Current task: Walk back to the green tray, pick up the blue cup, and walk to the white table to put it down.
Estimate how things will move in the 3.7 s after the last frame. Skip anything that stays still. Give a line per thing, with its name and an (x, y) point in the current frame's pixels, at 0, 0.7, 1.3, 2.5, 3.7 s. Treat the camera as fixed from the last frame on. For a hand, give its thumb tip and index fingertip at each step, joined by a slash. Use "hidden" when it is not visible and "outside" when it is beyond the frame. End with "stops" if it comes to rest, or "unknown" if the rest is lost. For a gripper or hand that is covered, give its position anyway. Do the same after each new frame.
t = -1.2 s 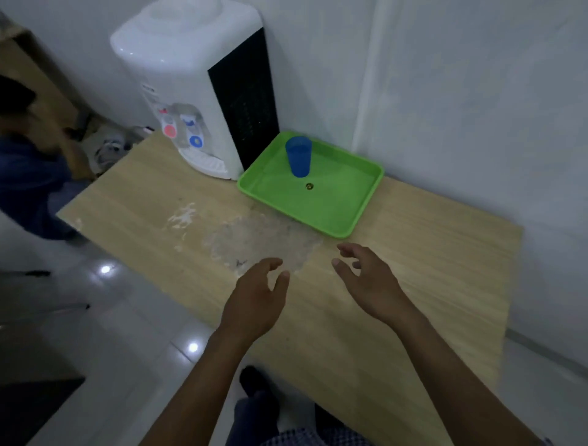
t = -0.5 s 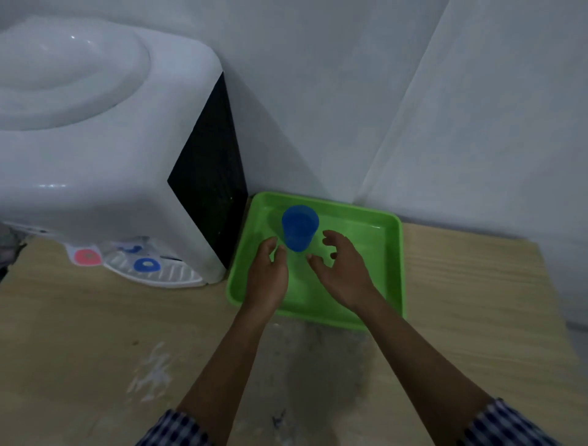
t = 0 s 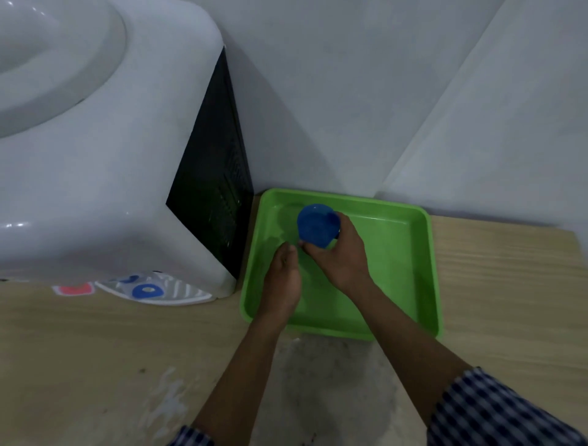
blue plastic cup: (318, 226) (470, 309) outside hidden hidden
left hand: (290, 245)/(288, 239) (417, 304)/(444, 312) outside unknown
right hand: (300, 243)/(324, 217) (448, 336)/(492, 294) outside unknown

